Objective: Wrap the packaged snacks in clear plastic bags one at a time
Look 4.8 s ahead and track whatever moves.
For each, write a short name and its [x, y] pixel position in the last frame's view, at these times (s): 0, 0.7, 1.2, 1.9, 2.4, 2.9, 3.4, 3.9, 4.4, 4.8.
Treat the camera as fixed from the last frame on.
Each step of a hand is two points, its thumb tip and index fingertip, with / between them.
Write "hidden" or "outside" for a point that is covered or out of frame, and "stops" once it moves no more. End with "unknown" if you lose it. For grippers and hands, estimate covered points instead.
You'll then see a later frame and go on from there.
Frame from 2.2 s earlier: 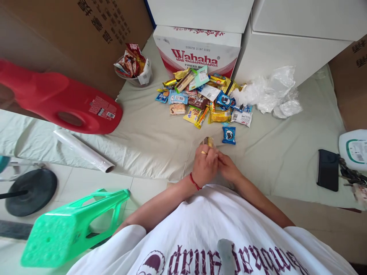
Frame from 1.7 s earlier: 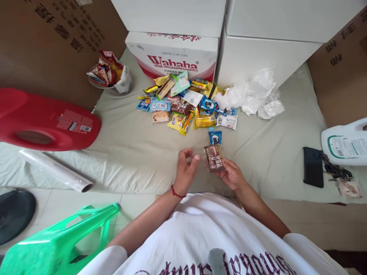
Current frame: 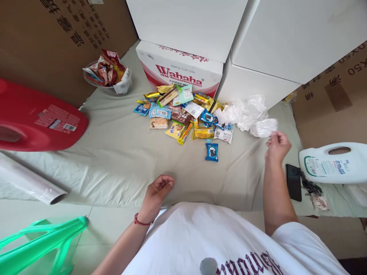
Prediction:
clear plastic wrap sheet: [264, 128] [192, 167] [192, 157] [200, 163] [194, 167] [185, 166] [178, 177] [182, 174] [183, 171] [186, 169]
left hand: [175, 180]/[174, 181] [181, 170]/[179, 172] [166, 166]/[165, 167] [191, 167]/[187, 166] [180, 171]/[177, 172] [156, 173]/[152, 173] [158, 183]/[153, 184] [157, 173]/[155, 176] [156, 161]/[156, 165] [177, 179]/[174, 174]
right hand: [272, 133]/[270, 132] [200, 162]/[203, 163] [211, 160]/[215, 160] [213, 167]/[215, 168] [204, 165]/[207, 156] [208, 152]/[209, 150] [179, 174]/[174, 166] [181, 161]/[184, 164] [182, 160]/[181, 160] [182, 153]/[182, 152]

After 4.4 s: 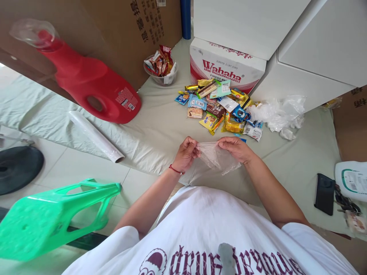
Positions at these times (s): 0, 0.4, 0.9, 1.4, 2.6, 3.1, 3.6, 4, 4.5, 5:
clear plastic wrap sheet: [216, 156] [218, 154] [212, 142] [220, 129] [215, 166] [214, 162] [215, 159] [214, 155] [213, 153] [213, 158]
left hand: [198, 141]/[194, 146] [213, 160]/[208, 157] [194, 136]/[189, 140] [189, 133]/[191, 133] [199, 149]/[202, 155] [192, 163]/[196, 169] [201, 138]/[200, 144] [169, 141]/[169, 147] [199, 172]/[201, 161] [199, 148]/[202, 148]
right hand: [219, 145]/[215, 146] [219, 139]/[216, 139] [236, 126]/[235, 130] [262, 127]/[255, 127] [235, 159]/[235, 159] [242, 140]/[239, 144] [238, 143]/[237, 146] [228, 126]/[229, 129] [220, 124]/[218, 125] [231, 116]/[227, 111]

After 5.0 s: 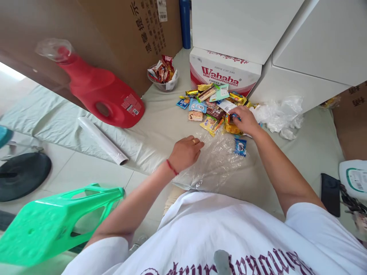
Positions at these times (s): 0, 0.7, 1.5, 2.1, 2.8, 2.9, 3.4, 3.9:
clear plastic wrap sheet: [213, 159] [213, 162] [212, 165] [210, 166] [206, 159] [206, 160] [205, 148] [211, 152]
yellow snack packet: [232, 127] [211, 109] [211, 114] [199, 154] [206, 155] [206, 155] [206, 155] [209, 149]
brown snack packet: [215, 112] hidden hidden [198, 159] [203, 160] [203, 160] [203, 160] [207, 159]
left hand: [200, 149]/[202, 149] [200, 154]/[201, 144] [196, 157]/[197, 146] [188, 153]/[190, 142] [177, 180]/[181, 182] [176, 174]/[181, 175] [183, 135]/[183, 132] [207, 147]/[209, 143]
right hand: [230, 117]/[226, 113] [210, 115]/[215, 107] [208, 122]/[218, 113] [206, 163]/[203, 148] [225, 189]/[223, 192] [226, 183]/[225, 187] [230, 150]/[231, 153] [217, 133]/[218, 126]

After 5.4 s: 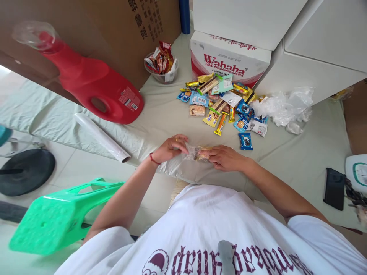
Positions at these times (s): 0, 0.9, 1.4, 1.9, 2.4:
clear plastic wrap sheet: [195, 154] [199, 152] [216, 154] [218, 154] [224, 154]
yellow snack packet: [203, 154] [205, 153] [214, 154] [220, 151] hidden
left hand: [187, 150]/[188, 155] [188, 152]/[185, 151] [204, 152]/[207, 149] [215, 156]/[213, 154] [224, 172]/[224, 158]
right hand: [214, 164]/[213, 166] [212, 169]/[208, 166] [224, 153]/[221, 143] [223, 160]/[217, 159] [226, 158]/[221, 158]

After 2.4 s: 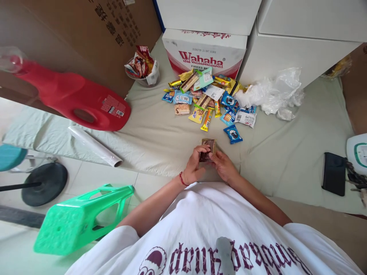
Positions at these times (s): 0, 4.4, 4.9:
right hand: [209, 154]/[207, 154] [323, 95]/[333, 86] [286, 120]/[283, 120]

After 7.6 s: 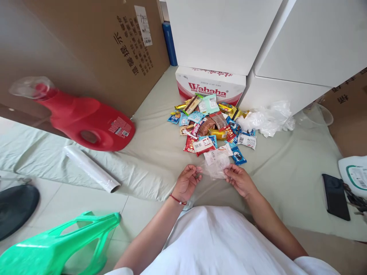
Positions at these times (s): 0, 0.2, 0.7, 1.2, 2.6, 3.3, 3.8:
clear plastic wrap sheet: [214, 164] [218, 169] [218, 173] [208, 181] [216, 180] [220, 184] [216, 187]
left hand: [197, 167]/[194, 170] [200, 164]/[200, 164] [204, 160]/[204, 165] [208, 169]/[209, 171] [193, 181]/[201, 181] [221, 173]/[217, 172] [215, 170]/[212, 173]
right hand: [224, 171]/[225, 170] [226, 172]/[226, 173] [239, 172]/[235, 177] [223, 167]/[209, 155] [227, 158]/[227, 148] [228, 173]/[227, 172] [234, 180]/[233, 179]

